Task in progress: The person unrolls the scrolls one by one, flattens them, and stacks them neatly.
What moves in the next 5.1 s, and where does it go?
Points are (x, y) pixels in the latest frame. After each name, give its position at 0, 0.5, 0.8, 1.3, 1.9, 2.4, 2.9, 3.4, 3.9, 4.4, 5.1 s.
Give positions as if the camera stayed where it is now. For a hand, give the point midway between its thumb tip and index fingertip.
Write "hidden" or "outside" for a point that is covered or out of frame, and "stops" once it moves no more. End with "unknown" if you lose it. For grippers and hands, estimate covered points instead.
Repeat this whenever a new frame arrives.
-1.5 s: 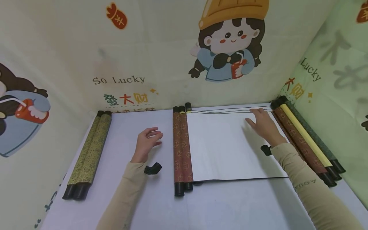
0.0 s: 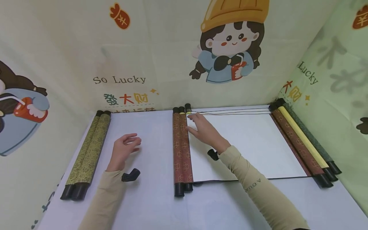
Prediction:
olive-green patterned scroll: (89, 153) (89, 153) (89, 153) (89, 153) (89, 153) (89, 153) (89, 153) (89, 152) (92, 152) (95, 150) (99, 147)
left hand: (136, 138) (122, 138) (115, 137) (103, 135) (93, 134) (86, 138) (79, 143) (79, 147) (80, 148) (86, 151) (89, 152)
right hand: (187, 123) (165, 127) (151, 131) (129, 135) (106, 144) (99, 154) (89, 161) (88, 160) (92, 159) (93, 161) (97, 161)

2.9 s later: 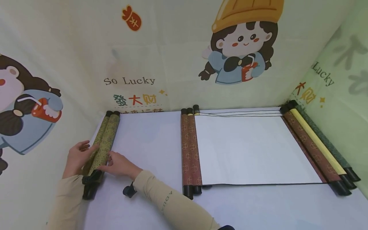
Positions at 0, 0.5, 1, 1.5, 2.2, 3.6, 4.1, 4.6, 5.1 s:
olive-green patterned scroll: (100, 153) (100, 153) (102, 153) (105, 151) (109, 148) (125, 140) (132, 136) (141, 133) (149, 133)
left hand: (90, 143) (89, 148) (91, 149) (96, 152) (100, 153) (116, 147) (124, 145) (134, 143) (144, 142)
right hand: (100, 162) (99, 161) (102, 160) (103, 162) (107, 162) (126, 154) (135, 152) (145, 150) (155, 150)

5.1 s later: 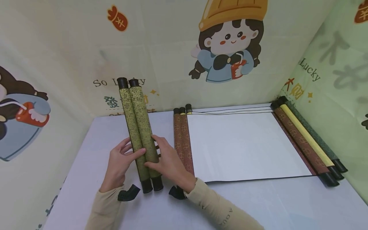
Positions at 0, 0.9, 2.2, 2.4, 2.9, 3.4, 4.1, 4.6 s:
olive-green patterned scroll: (139, 133) (160, 132) (176, 132) (178, 131) (179, 131) (181, 133) (183, 131) (186, 131)
left hand: (135, 143) (155, 141) (171, 138) (173, 137) (175, 138) (176, 139) (175, 140) (173, 141)
right hand: (146, 150) (165, 149) (181, 147) (183, 145) (185, 143) (189, 140) (194, 138) (195, 139)

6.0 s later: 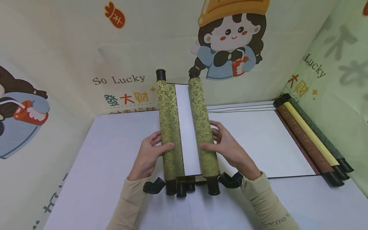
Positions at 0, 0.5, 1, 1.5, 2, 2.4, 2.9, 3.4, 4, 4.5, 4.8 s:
left hand: (166, 139) (166, 138) (166, 138) (165, 139) (164, 140) (160, 142) (157, 142) (156, 143) (151, 144) (148, 144) (146, 145)
right hand: (205, 133) (208, 132) (206, 133) (208, 131) (210, 132) (211, 131) (214, 130) (214, 129) (222, 127) (226, 124) (227, 123)

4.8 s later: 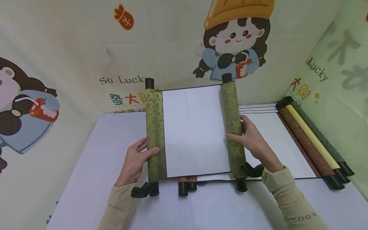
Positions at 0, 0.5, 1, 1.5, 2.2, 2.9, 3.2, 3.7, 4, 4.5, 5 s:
left hand: (151, 144) (148, 144) (148, 145) (147, 145) (146, 146) (144, 147) (144, 147) (141, 147) (141, 147) (139, 148) (137, 148)
right hand: (231, 124) (234, 124) (236, 124) (237, 123) (240, 123) (243, 123) (244, 123) (247, 121) (245, 124) (249, 123) (256, 121)

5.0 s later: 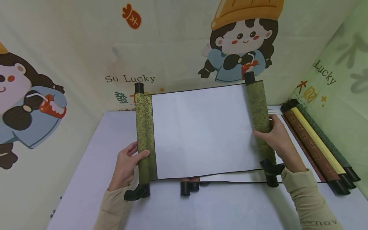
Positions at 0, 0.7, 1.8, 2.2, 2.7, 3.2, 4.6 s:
olive-green patterned scroll: (204, 132) (208, 132) (212, 134) (217, 131) (229, 128) (246, 129) (264, 141)
left hand: (141, 147) (142, 147) (137, 148) (140, 145) (150, 144) (167, 144) (196, 145)
right hand: (261, 123) (268, 122) (287, 118) (293, 114) (310, 109) (330, 108) (342, 122)

